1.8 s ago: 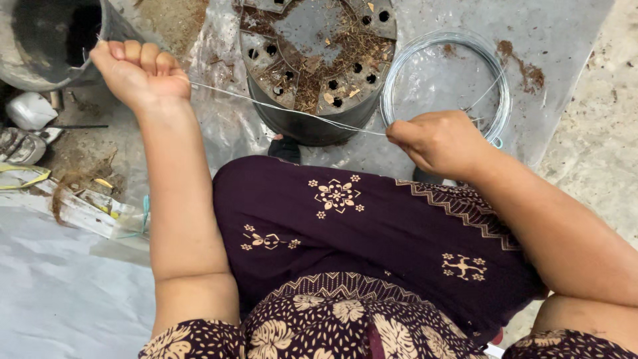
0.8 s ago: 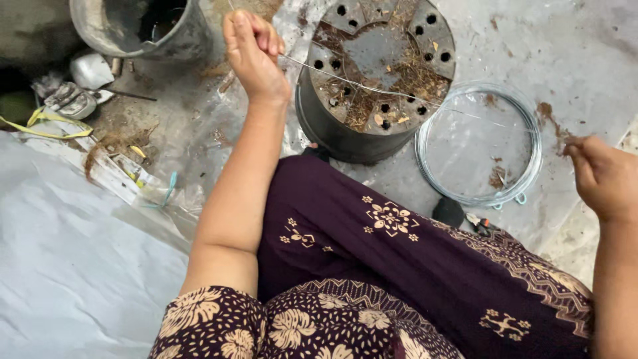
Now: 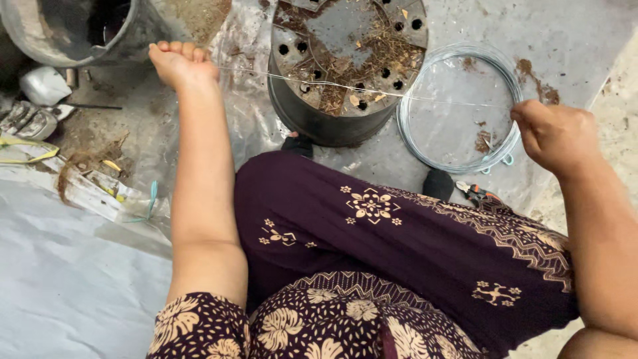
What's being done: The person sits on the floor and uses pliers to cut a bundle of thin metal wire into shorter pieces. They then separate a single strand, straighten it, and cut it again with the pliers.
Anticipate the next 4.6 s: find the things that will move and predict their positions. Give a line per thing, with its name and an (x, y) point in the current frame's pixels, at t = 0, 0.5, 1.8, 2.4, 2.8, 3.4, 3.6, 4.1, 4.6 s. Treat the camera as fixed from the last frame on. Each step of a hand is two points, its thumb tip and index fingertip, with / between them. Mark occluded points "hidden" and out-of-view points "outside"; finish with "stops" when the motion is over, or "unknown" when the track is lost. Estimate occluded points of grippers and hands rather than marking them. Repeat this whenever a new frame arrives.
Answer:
thin metal wire strands: (364, 91) (361, 98) (368, 59) (356, 54) (371, 49) (341, 27) (369, 41) (328, 67) (390, 109)
left hand: (144, 43)/(164, 47) (121, 26)/(149, 34) (194, 40)/(215, 18) (212, 19)/(232, 1) (228, 4)/outside (230, 33)/(248, 7) (286, 62)/(302, 31) (371, 101)/(386, 76) (378, 119)/(396, 100)
right hand: (521, 116)/(524, 120) (503, 112)/(506, 114) (500, 112)/(500, 114) (511, 109)/(509, 111) (495, 111)/(488, 109) (557, 354)/(534, 347) outside outside (382, 124)/(397, 106)

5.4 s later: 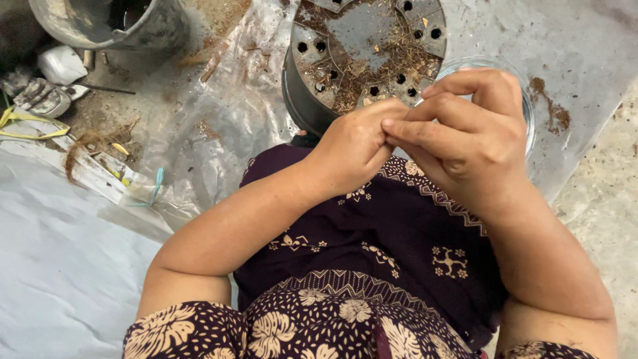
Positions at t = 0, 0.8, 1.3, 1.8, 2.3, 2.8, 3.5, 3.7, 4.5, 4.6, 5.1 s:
thin metal wire strands: (389, 130) (416, 180) (420, 145) (422, 150) (417, 165) (413, 174) (421, 137) (416, 124) (331, 88) (337, 89) (346, 82)
left hand: (393, 142)/(405, 128) (413, 189)/(414, 204) (409, 150)/(410, 160) (411, 155)/(407, 168) (408, 169)/(396, 186) (406, 175)/(387, 192) (415, 146)/(416, 140) (409, 132)/(411, 125) (207, 9)/(211, 7) (219, 19)/(223, 18) (222, 28)/(224, 25)
right hand: (388, 133)/(392, 125) (425, 187)/(432, 171) (430, 152)/(435, 142) (431, 154)/(438, 147) (423, 175)/(428, 158) (422, 183)/(424, 166) (424, 138)/(437, 137) (417, 127)/(431, 124) (402, 121)/(401, 130) (416, 122)/(417, 130) (439, 121)/(436, 133)

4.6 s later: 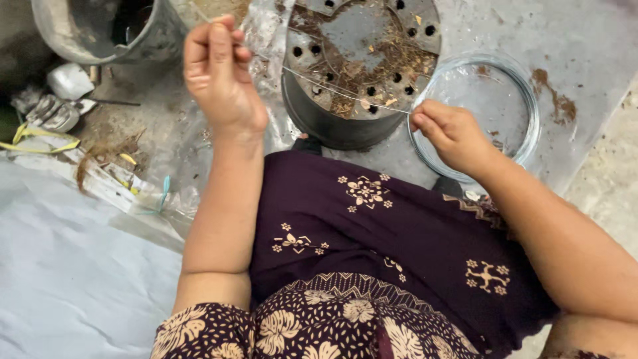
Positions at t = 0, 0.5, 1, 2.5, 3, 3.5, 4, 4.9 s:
thin metal wire strands: (334, 92) (343, 84) (333, 88) (351, 76) (371, 78) (363, 80) stops
left hand: (215, 30)/(219, 29) (219, 38)/(220, 35) (138, 39)/(140, 31) (203, 67)/(206, 60) (232, 75)/(235, 76) (232, 81)/(238, 77) (231, 81)/(239, 76) (226, 78)/(234, 70)
right hand: (415, 120)/(417, 128) (439, 118)/(437, 130) (464, 120)/(468, 124) (508, 96)/(504, 97) (511, 93)/(509, 92) (505, 94)/(500, 89) (502, 91)/(500, 88) (499, 94)/(499, 93)

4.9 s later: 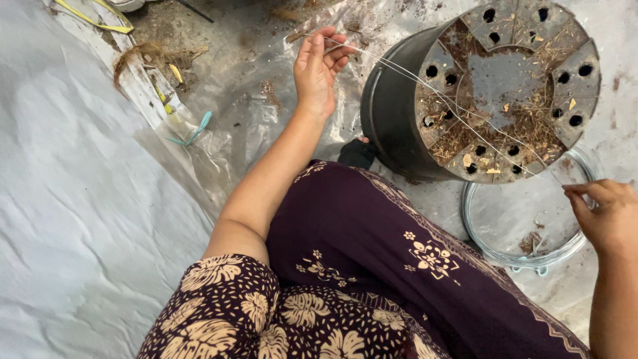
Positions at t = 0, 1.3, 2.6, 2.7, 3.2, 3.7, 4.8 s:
thin metal wire strands: (454, 106) (450, 111) (431, 108) (430, 107) (429, 120) (424, 126) (443, 133)
left hand: (318, 37)/(330, 32) (325, 39)/(329, 38) (239, 16)/(245, 13) (233, 13)/(238, 9) (214, 10)/(222, 6) (207, 12)/(215, 8) unknown
right hand: (567, 188)/(568, 186) (566, 188)/(566, 184) (563, 184)/(559, 188) (563, 184)/(559, 185) (560, 194)/(567, 194) (562, 193)/(562, 198) (547, 186)/(551, 189)

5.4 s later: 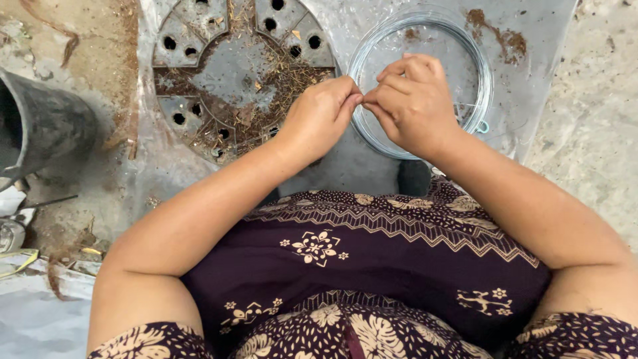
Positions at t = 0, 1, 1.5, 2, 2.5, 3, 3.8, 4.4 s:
thin metal wire strands: (362, 101) (357, 97) (331, 92) (345, 89) (353, 91) (357, 104) (354, 111) (353, 117)
orange and black cutting pliers: (456, 173) (456, 173) (449, 170) (449, 185) (429, 155) (402, 146) (388, 162) (398, 159)
left hand: (359, 98)/(352, 99) (335, 101)/(330, 103) (305, 97)/(301, 104) (326, 95)/(320, 98) (339, 96)/(332, 99) (345, 107)/(337, 109) (344, 114)/(336, 117) (342, 120)/(337, 123)
right hand: (367, 106)/(371, 101) (465, 162)/(469, 159) (453, 183)/(467, 156) (444, 189)/(449, 182) (434, 175)/(411, 153) (415, 177)/(391, 153) (415, 186)/(386, 173) (427, 177)/(391, 179)

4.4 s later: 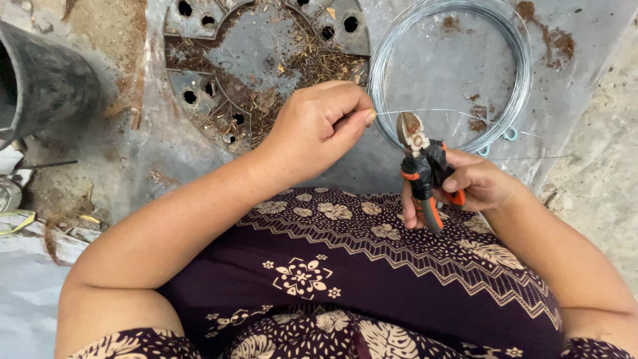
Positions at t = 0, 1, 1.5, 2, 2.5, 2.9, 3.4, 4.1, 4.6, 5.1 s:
thin metal wire strands: (382, 113) (384, 129) (388, 156) (384, 169) (383, 168) (383, 169) (382, 168) (380, 167) (381, 168) (385, 169)
orange and black cutting pliers: (424, 165) (430, 174) (440, 193) (436, 200) (433, 199) (432, 200) (430, 199) (429, 198) (431, 199) (433, 204)
left hand: (369, 115)/(362, 117) (373, 129)/(367, 128) (376, 156)/(365, 154) (372, 168)/(358, 162) (370, 167)/(355, 160) (370, 168)/(358, 162) (369, 167)/(356, 162) (367, 165)/(352, 159) (368, 167)/(359, 161) (374, 165)/(362, 163)
right hand: (450, 184)/(409, 181) (457, 187)/(423, 198) (471, 199)/(433, 207) (464, 207)/(439, 223) (460, 208)/(432, 227) (460, 209)/(432, 226) (458, 208)/(429, 222) (457, 203)/(430, 220) (475, 227)/(423, 222) (482, 241)/(428, 220)

